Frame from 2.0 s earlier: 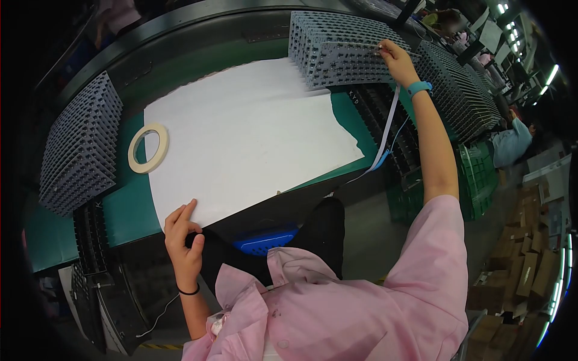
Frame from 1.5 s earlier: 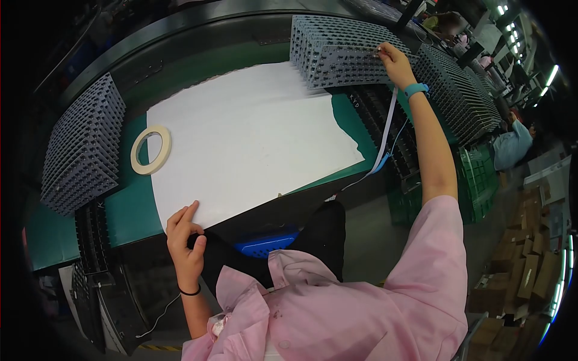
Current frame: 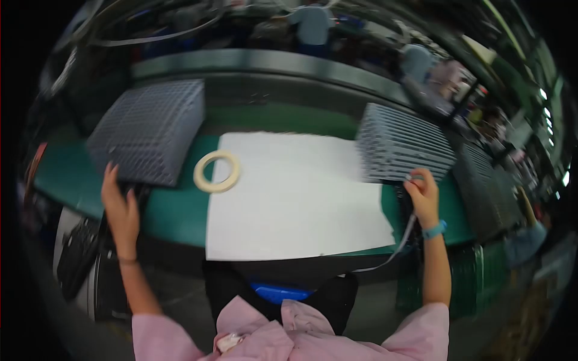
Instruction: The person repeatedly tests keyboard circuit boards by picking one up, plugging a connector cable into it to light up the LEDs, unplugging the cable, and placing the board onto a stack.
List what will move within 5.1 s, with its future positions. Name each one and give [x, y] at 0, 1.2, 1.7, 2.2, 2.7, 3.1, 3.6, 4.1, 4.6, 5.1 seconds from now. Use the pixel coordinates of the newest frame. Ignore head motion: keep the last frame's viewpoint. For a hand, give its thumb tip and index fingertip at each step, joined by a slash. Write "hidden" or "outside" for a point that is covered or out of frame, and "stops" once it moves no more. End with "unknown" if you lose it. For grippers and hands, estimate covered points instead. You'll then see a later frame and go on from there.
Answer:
flat connector cable with white plug: [407, 232] [341, 273] [338, 274] [336, 262] [322, 262] [323, 265] [320, 265] [319, 262] [317, 255] [321, 274]
pale blue keyboard circuit board: [131, 164] [156, 139] [316, 207] [319, 224] [315, 225] [325, 230] [327, 229] [325, 228] [322, 225] [321, 246]
left hand: [128, 195]/[118, 169] [98, 157]/[101, 146] [298, 212]/[310, 202] [285, 227]/[287, 220] [260, 244]/[260, 239] [276, 253]/[277, 251] [276, 255]/[279, 249] [275, 251]/[278, 244] [272, 246]/[277, 240] [273, 276]/[277, 257]
right hand: [409, 185]/[412, 175] [364, 248]/[359, 250] [342, 250]/[339, 249] [340, 231]/[337, 232] [336, 238]/[332, 242] [340, 239]/[336, 244] [341, 236]/[337, 242] [339, 231]/[336, 234] [338, 225]/[339, 232] [336, 263]/[337, 255]

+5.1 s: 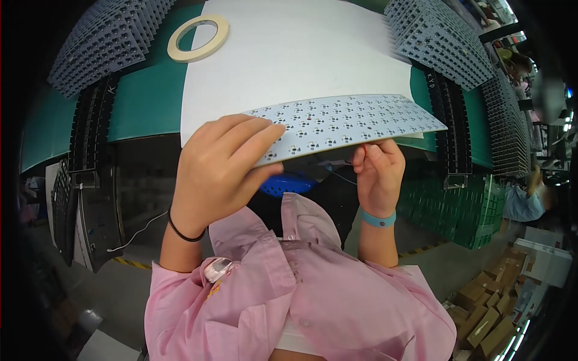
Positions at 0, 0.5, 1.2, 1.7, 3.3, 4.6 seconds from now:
flat connector cable with white plug: [341, 163] [337, 184] [338, 169] hidden [335, 171] hidden
pale blue keyboard circuit board: [339, 125] [334, 136] [343, 121] hidden [334, 126] [337, 126]
left hand: [270, 165]/[277, 133] [111, 121]/[102, 113] [94, 144]/[92, 129] [91, 156]/[89, 139] [254, 181]/[239, 125] [259, 182]/[246, 123]
right hand: [365, 149]/[366, 138] [354, 169]/[355, 156] [357, 159]/[356, 149] unknown

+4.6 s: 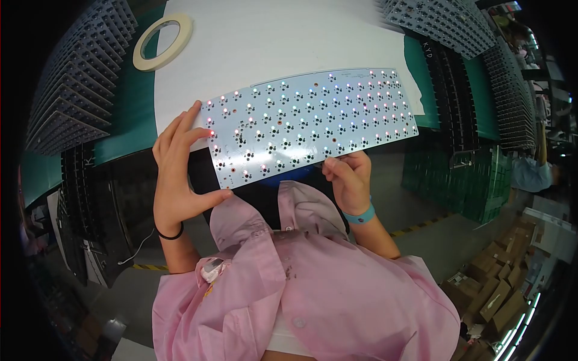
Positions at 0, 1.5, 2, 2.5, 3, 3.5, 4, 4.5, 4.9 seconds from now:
flat connector cable with white plug: hidden [319, 167] [318, 168] [317, 169] [315, 171] [315, 170] [315, 171] [317, 176] [316, 180]

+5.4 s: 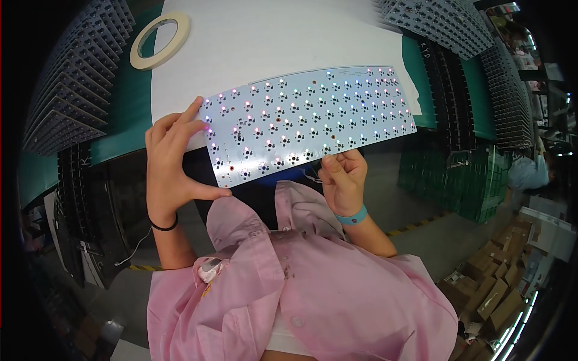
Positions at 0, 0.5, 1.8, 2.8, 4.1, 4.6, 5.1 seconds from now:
flat connector cable with white plug: [313, 179] [313, 180] [346, 127] [395, 139] [446, 109] [449, 102] [447, 102]
pale blue keyboard circuit board: [310, 120] [310, 121] [315, 101] [397, 83] [458, 33] [453, 42] [453, 42]
left hand: [236, 194]/[207, 134] [236, 194]/[208, 135] [140, 170]/[123, 119] unknown
right hand: [326, 162]/[330, 152] [325, 163]/[330, 151] [373, 111]/[370, 93] [464, 114]/[468, 101] [484, 41]/[482, 36] [475, 34]/[473, 30] [475, 36]/[478, 28]

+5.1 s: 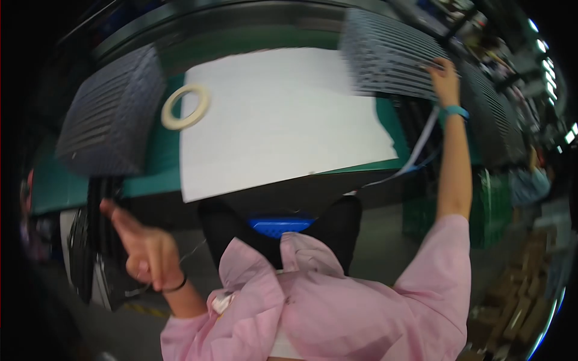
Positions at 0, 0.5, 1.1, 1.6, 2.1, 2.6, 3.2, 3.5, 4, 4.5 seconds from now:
flat connector cable with white plug: [423, 140] [278, 221] [260, 214] [260, 216] [252, 213] [252, 216] [271, 228] [293, 225] [302, 225] [306, 217]
pale blue keyboard circuit board: [99, 161] [99, 161] [99, 161] [99, 161] [99, 161] [99, 161] [99, 161] [98, 159] [98, 160] [91, 169]
left hand: [149, 272]/[106, 196] [202, 280]/[154, 143] [205, 276]/[150, 152] [208, 284]/[149, 167] [208, 274]/[152, 153] [211, 272]/[152, 149] [74, 179]/[68, 155] [69, 162]/[67, 142] [65, 165]/[63, 154] [50, 172]/[50, 163]
right hand: [431, 70]/[433, 61] [287, 208]/[280, 194] [241, 235]/[242, 229] [243, 232]/[240, 231] [237, 231]/[234, 231] [240, 244]/[222, 228] [294, 202]/[278, 210] [313, 188]/[303, 201] [318, 189]/[310, 202] [318, 191]/[308, 198]

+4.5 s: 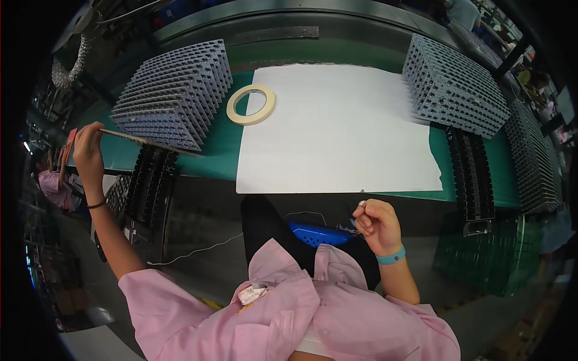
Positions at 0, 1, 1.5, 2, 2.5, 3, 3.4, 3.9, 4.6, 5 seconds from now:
flat connector cable with white plug: [352, 230] [360, 206] [357, 203] [354, 207] [354, 203] [356, 189] [347, 209] [347, 212] [352, 214] [361, 218]
pale blue keyboard circuit board: [146, 142] [367, 159] [363, 171] [367, 174] [366, 169] [365, 160] [364, 172] [366, 175] [367, 182] [368, 193]
left hand: [102, 133]/[103, 125] [346, 158]/[345, 150] [296, 181]/[297, 176] [300, 188]/[303, 182] [298, 181]/[302, 175] [299, 172]/[298, 169] [233, 172]/[223, 161] [164, 177]/[149, 183] [170, 181]/[153, 190] [180, 189]/[164, 184]
right hand: [368, 208]/[357, 212] [385, 177]/[375, 177] [381, 178]/[372, 180] [382, 183]/[373, 189] [383, 171]/[378, 177] [379, 161]/[382, 167] [382, 176]/[380, 178] [385, 180]/[381, 181] [387, 192]/[384, 185] [387, 206]/[384, 197]

